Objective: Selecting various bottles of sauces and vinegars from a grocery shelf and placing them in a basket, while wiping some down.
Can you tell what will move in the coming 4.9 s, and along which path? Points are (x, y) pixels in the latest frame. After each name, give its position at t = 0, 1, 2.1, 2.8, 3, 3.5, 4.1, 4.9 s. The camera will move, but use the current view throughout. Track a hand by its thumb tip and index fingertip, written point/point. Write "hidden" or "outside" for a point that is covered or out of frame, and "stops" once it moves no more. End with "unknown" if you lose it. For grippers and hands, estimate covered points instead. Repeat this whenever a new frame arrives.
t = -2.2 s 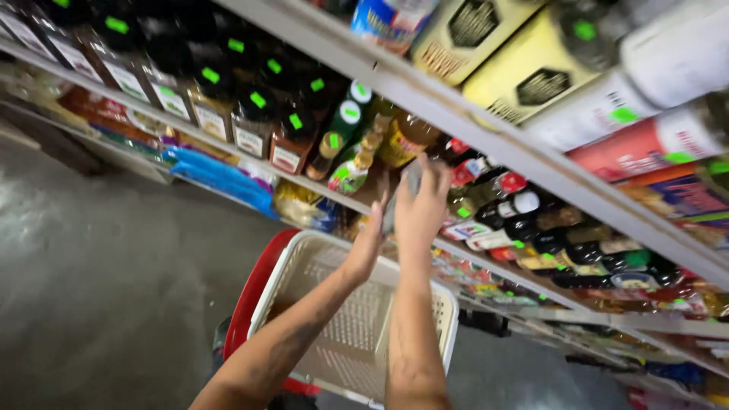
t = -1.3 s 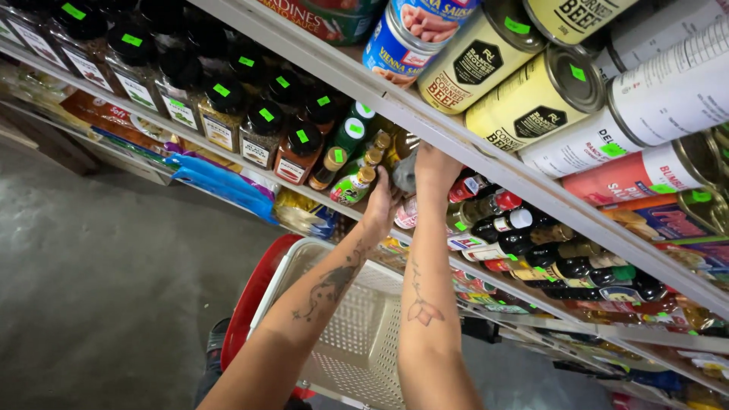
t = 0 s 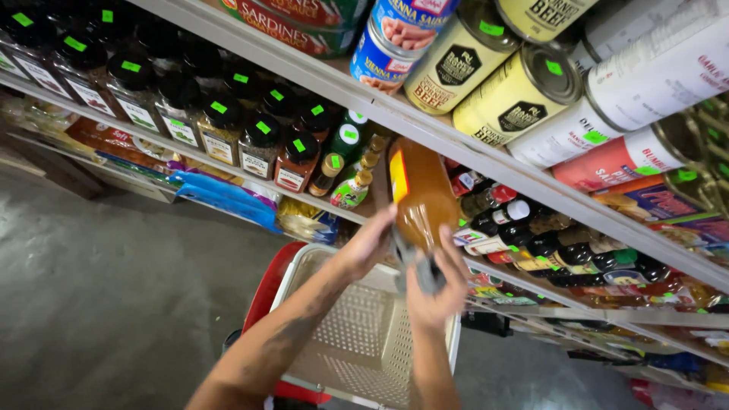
gray cleaning cloth: (419, 269) (341, 336) (334, 338) stops
large apple cider vinegar bottle: (419, 196) (328, 314) hidden hidden hidden hidden hidden hidden
left hand: (390, 207)/(417, 204) (332, 316)/(348, 324) (342, 237)/(336, 223) (342, 208)/(339, 194) (342, 210)/(337, 199) (339, 210)/(332, 201) (334, 201)/(320, 194) (333, 202)/(322, 196)
right hand: (418, 255)/(440, 255) (341, 324)/(342, 310) (377, 215)/(379, 203) (382, 148)/(377, 137) (390, 139)/(371, 131) (381, 139)/(360, 134) (363, 181)/(363, 168) (353, 187)/(358, 177)

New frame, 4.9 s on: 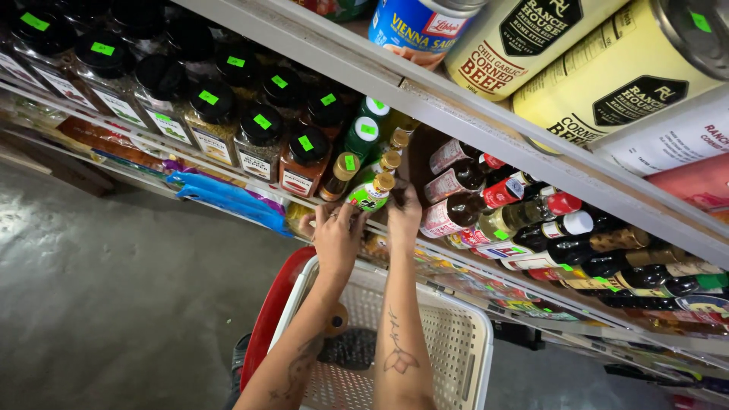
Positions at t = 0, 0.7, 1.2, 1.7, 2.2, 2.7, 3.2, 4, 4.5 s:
gray cleaning cloth: (350, 348) (350, 348) (350, 348) (350, 348) (350, 348) (350, 348) (350, 348) (362, 333) (373, 315)
left hand: (365, 213)/(351, 206) (366, 212)/(352, 206) (441, 225)/(439, 190) (432, 165)/(446, 153) (465, 160)/(472, 136) (504, 129)/(515, 103) (452, 233)/(461, 210) (339, 313)/(343, 290) (351, 308)/(347, 286)
right hand: (385, 193)/(391, 181) (391, 189)/(396, 173) (421, 215)/(430, 195) (439, 209)/(451, 170) (432, 208)/(447, 178) (434, 206)/(449, 178) (452, 304)/(448, 268) (338, 346)/(338, 331) (389, 312)/(389, 311)

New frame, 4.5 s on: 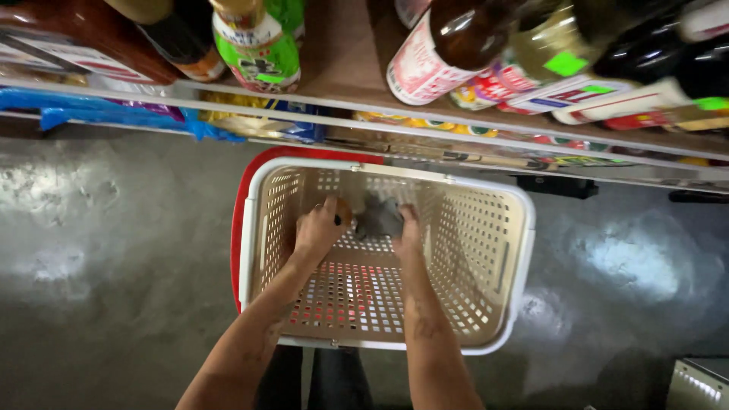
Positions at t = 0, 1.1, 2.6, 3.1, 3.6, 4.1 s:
gray cleaning cloth: (379, 218) (476, 259) (387, 261) (577, 308) (379, 384) (436, 232)
large apple cider vinegar bottle: (337, 213) (465, 293) (354, 320) (362, 260) (349, 246) (371, 289)
left hand: (345, 224)/(333, 200) (487, 371)/(438, 207) (351, 257)/(379, 223) (332, 231)/(358, 199) (294, 242)/(355, 212) (302, 283)/(358, 184)
right hand: (397, 209)/(397, 207) (504, 230)/(455, 194) (445, 231)/(429, 190) (567, 303)/(545, 182) (392, 376)/(412, 295) (440, 222)/(402, 199)

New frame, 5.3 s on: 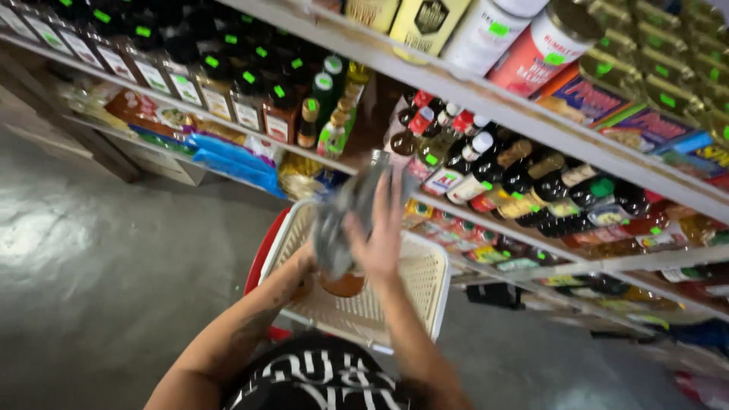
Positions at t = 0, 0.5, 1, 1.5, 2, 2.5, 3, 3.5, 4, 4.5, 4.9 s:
gray cleaning cloth: (347, 222) (384, 233) (383, 201) (342, 222) (376, 220) (382, 180) (364, 256) (415, 201) (386, 190) (392, 200) (395, 199)
large apple cider vinegar bottle: (351, 237) (360, 186) (357, 189) (346, 160) (376, 138) (352, 212) (373, 167) (351, 187) (351, 180) (358, 186) (348, 167)
left hand: (344, 205)/(357, 199) (342, 183)/(361, 165) (358, 190)/(363, 157) (329, 168)/(350, 151) (372, 170)/(365, 131) (351, 181)/(372, 168) (346, 147)/(366, 140) (347, 166)/(354, 150) (336, 148)/(354, 146) (345, 165)/(348, 147) (313, 145)/(343, 135)
right hand: (351, 214)/(386, 175) (388, 214)/(378, 196) (393, 193)/(405, 181) (350, 228)/(376, 199) (395, 219)/(394, 203) (393, 159)/(394, 147) (388, 231)/(388, 207) (420, 211)/(432, 190) (394, 190)/(383, 179) (404, 186)/(388, 170) (401, 195)/(381, 176)

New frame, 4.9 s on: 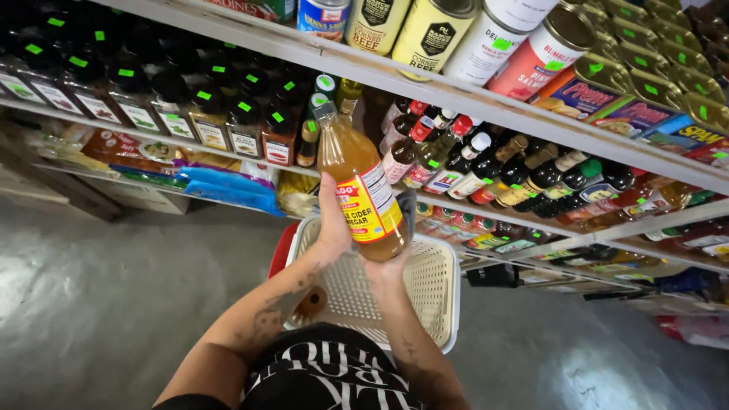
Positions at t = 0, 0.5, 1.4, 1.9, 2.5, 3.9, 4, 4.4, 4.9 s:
gray cleaning cloth: (407, 214) (402, 163) (383, 253) (430, 197) (437, 219) (416, 133) (411, 132) (397, 120) hidden
large apple cider vinegar bottle: (361, 190) (371, 218) (373, 205) (379, 232) (399, 210) (391, 122) (388, 121) (380, 119) (379, 117)
left hand: (327, 174)/(352, 161) (363, 202)/(366, 179) (373, 217)/(356, 166) (392, 255)/(369, 200) (405, 235)/(386, 183) (392, 151)/(369, 125) (392, 148)/(371, 125) (389, 137)/(380, 127) (389, 141)/(382, 126)
right hand: (411, 210)/(390, 194) (402, 178)/(406, 154) (400, 225)/(378, 213) (438, 200)/(453, 186) (417, 218)/(437, 199) (398, 131)/(419, 118) (395, 127)/(416, 113) (389, 112)/(409, 96) (395, 92)/(401, 86)

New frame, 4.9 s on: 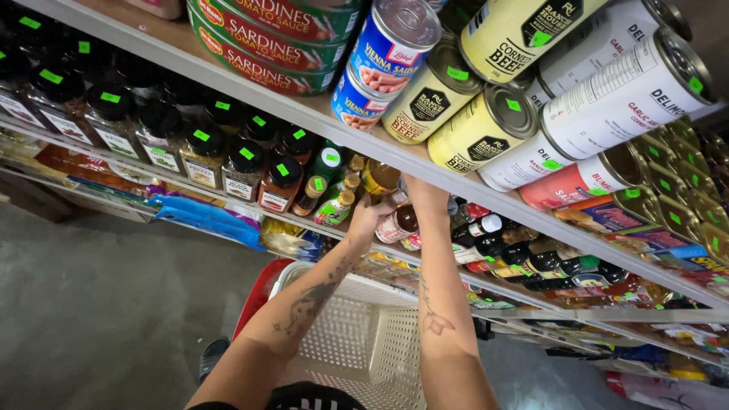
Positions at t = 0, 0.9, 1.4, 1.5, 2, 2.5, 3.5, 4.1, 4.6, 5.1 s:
gray cleaning cloth: hidden hidden (403, 179) (403, 181) (395, 181) (318, 297) (340, 360) (395, 323) (368, 309) (400, 358)
smaller apple cider vinegar bottle with green sticker: hidden hidden hidden hidden hidden hidden (319, 343) (362, 336) (350, 349) (359, 300)
left hand: (391, 205)/(385, 186) (394, 219)/(383, 191) (393, 221)/(387, 196) (393, 223)/(386, 196) (391, 227)/(376, 195) (311, 285)/(316, 284) (317, 365)/(309, 306) (362, 300)/(369, 292) (352, 295)/(361, 298) (340, 262)/(362, 266)
right hand: (404, 159)/(410, 153) (405, 143)/(413, 139) (403, 142)/(407, 144) (403, 143)/(406, 144) (401, 144)/(410, 138) (315, 284)/(327, 273) (332, 354)/(337, 339) (381, 327)/(392, 302) (345, 311)/(345, 294) (413, 320)/(407, 314)

